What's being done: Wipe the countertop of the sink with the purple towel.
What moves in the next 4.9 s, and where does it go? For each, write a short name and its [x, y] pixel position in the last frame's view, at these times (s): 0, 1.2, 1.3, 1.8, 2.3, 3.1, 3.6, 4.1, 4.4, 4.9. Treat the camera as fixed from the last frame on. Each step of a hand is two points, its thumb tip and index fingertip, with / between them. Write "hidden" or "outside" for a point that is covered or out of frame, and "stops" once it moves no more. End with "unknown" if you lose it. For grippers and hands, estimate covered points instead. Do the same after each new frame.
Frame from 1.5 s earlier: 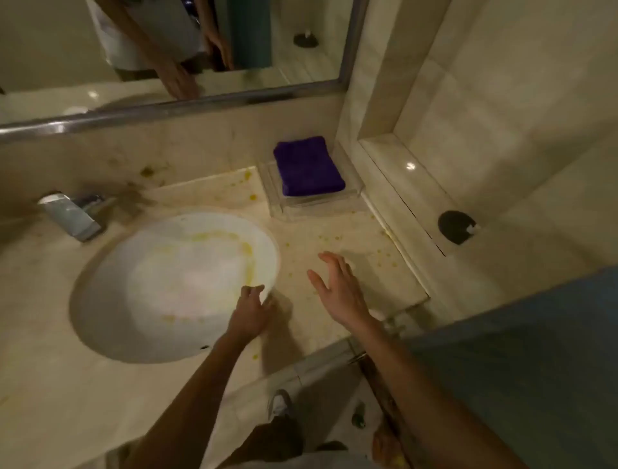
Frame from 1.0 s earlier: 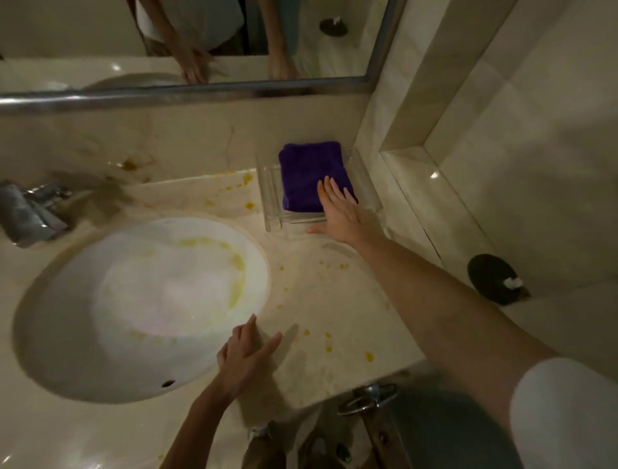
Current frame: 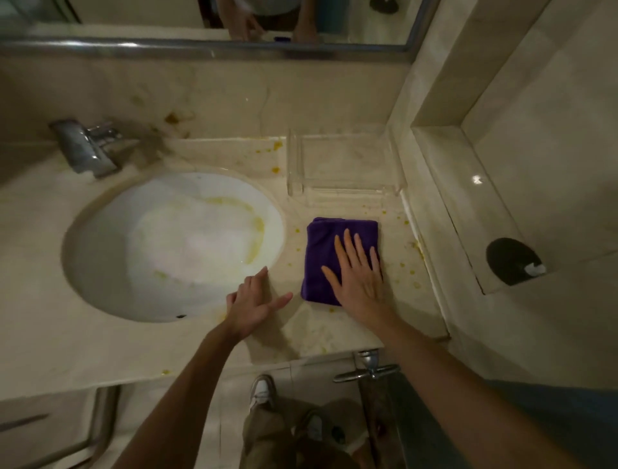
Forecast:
purple towel: [340, 259] [383, 244] [378, 227] [368, 318] [302, 243] [307, 330] [114, 346] [236, 330] [30, 371] outside
left hand: [293, 292]/[266, 269] [289, 293]/[270, 269] [291, 293]/[271, 268] [295, 325]/[262, 274] [256, 371]/[239, 295] [175, 377]/[161, 301] [37, 354]/[13, 340] [32, 357]/[12, 337] outside outside
right hand: [327, 264]/[343, 241] [371, 248]/[390, 220] [366, 232]/[385, 205] [353, 321]/[368, 284] [277, 252]/[288, 218] [289, 331]/[303, 286] [102, 362]/[109, 312] [250, 349]/[246, 306] [69, 390]/[56, 342] outside

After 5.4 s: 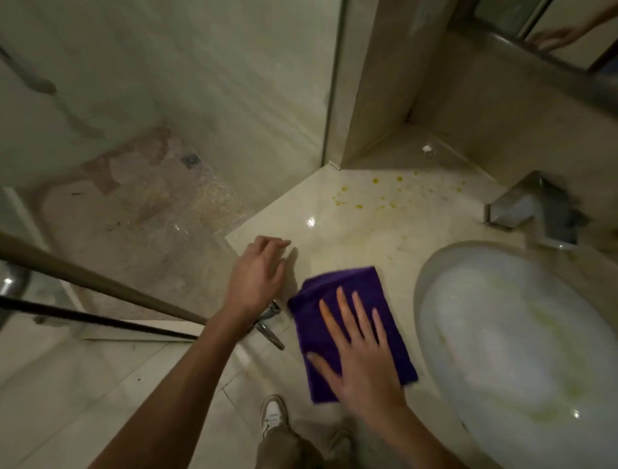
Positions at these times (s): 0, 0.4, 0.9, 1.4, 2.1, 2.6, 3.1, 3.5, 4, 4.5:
purple towel: [350, 331] [343, 231] [364, 237] [390, 252] [408, 195] [428, 196] [426, 183] [425, 200] [419, 148] [409, 205]
left hand: [284, 260]/[287, 243] [302, 228]/[297, 213] [310, 242]/[306, 215] [350, 239]/[348, 211] [347, 248]/[348, 212] [347, 246]/[349, 209] [346, 248]/[348, 211] [349, 244]/[349, 209] [344, 248]/[344, 215] [354, 244]/[349, 208]
right hand: [311, 348]/[329, 300] [316, 235]/[329, 206] [331, 237]/[355, 208] [359, 249]/[381, 224] [379, 195]/[400, 174] [402, 205]/[412, 178] [397, 199]/[410, 169] [405, 220]/[404, 185] [408, 167]/[400, 138] [391, 230]/[386, 191]

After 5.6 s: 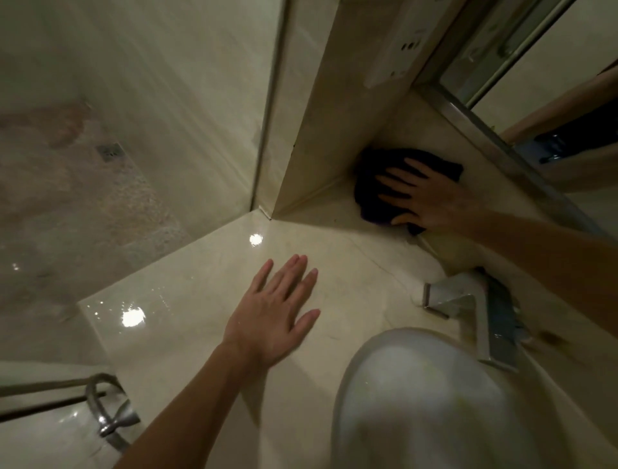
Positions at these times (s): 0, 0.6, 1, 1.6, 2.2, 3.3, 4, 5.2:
purple towel: [402, 188] [397, 172] [412, 184] [437, 203] [533, 277] [548, 320] [525, 260] [552, 410]
left hand: [319, 306]/[316, 264] [319, 307]/[316, 265] [321, 309]/[318, 266] [320, 310]/[319, 268] [320, 313]/[322, 269] [325, 314]/[326, 272] [320, 310]/[318, 270] unknown
right hand: [392, 217]/[391, 196] [395, 208]/[383, 186] unknown

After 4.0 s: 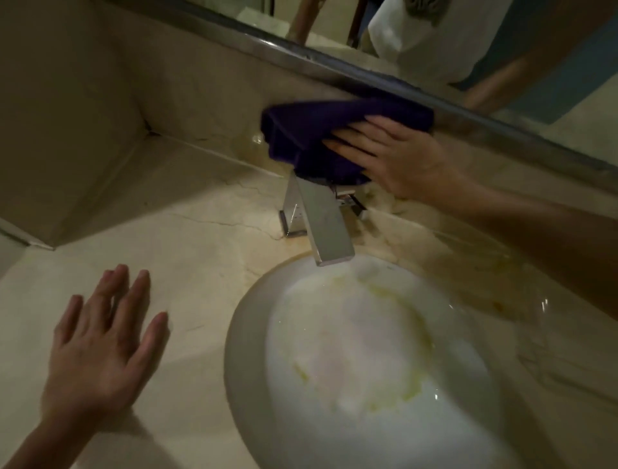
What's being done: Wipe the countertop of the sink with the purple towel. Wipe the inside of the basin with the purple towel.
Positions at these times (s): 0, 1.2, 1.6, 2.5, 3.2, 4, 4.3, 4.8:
purple towel: [338, 137] [431, 254] [448, 262] [484, 281] [471, 273] [463, 275] [471, 321] [428, 431]
right hand: [364, 164]/[336, 138] [419, 275]/[426, 243] [412, 275]/[428, 241] [439, 287]/[483, 256] [424, 252]/[478, 247] [439, 300]/[484, 269] [472, 351]/[478, 308] [437, 468]/[414, 433]

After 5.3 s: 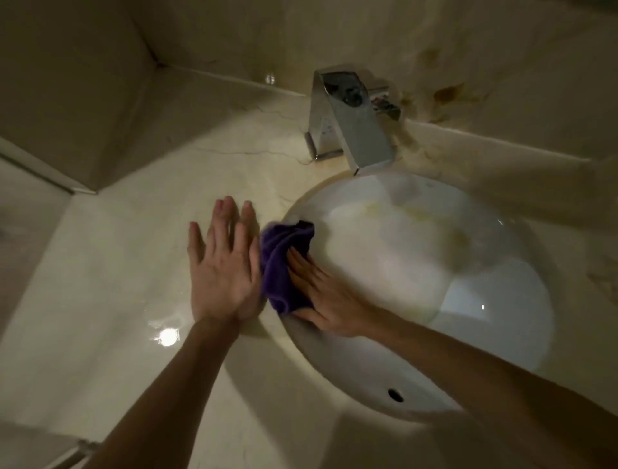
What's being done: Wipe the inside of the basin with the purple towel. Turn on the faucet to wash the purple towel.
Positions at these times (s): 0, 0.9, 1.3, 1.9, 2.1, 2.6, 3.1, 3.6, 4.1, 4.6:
purple towel: [287, 265] [471, 292] [362, 275] [417, 315] [373, 315] [412, 243] [419, 336] [334, 251] [386, 283] [370, 296]
left hand: [262, 238]/[243, 201] [264, 239]/[246, 201] [266, 239]/[245, 200] [265, 239]/[245, 201] [267, 238]/[245, 201] [268, 239]/[247, 200] [268, 239]/[246, 202] [271, 243]/[247, 202] stops
right hand: [287, 304]/[281, 259] [469, 312]/[446, 292] [360, 310]/[349, 277] [431, 357]/[405, 326] [375, 355]/[351, 330] [424, 263]/[406, 239] [451, 383]/[423, 366] [336, 277]/[317, 253] [370, 314]/[366, 286] [397, 158]/[411, 130]

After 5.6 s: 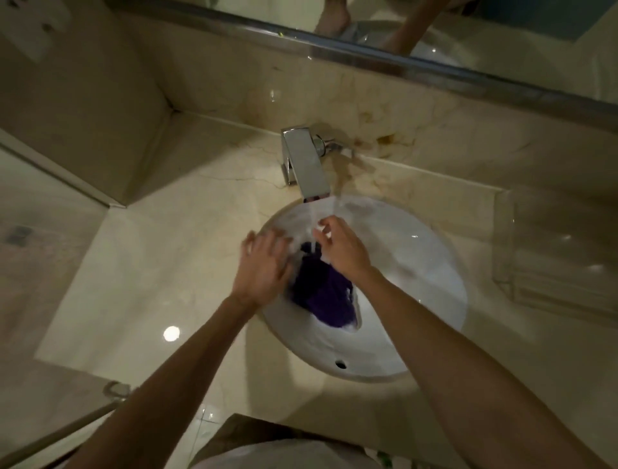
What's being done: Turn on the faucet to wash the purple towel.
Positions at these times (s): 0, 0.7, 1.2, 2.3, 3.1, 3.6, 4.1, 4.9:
purple towel: [323, 289] [322, 289] [323, 283] [307, 241] [322, 234] [324, 228] [329, 235] [328, 238]
left hand: [291, 255]/[289, 236] [310, 263]/[306, 242] [322, 268]/[334, 250] [302, 210]/[304, 207] [324, 265]/[317, 210] [304, 231]/[308, 211] [299, 233]/[313, 195] [304, 213]/[318, 206]
right hand: [315, 229]/[321, 228] [308, 231]/[318, 229] [332, 269]/[342, 256] [302, 210]/[309, 209] [322, 245]/[327, 239] [328, 249]/[326, 231] [324, 210]/[304, 222] [327, 239]/[293, 248]

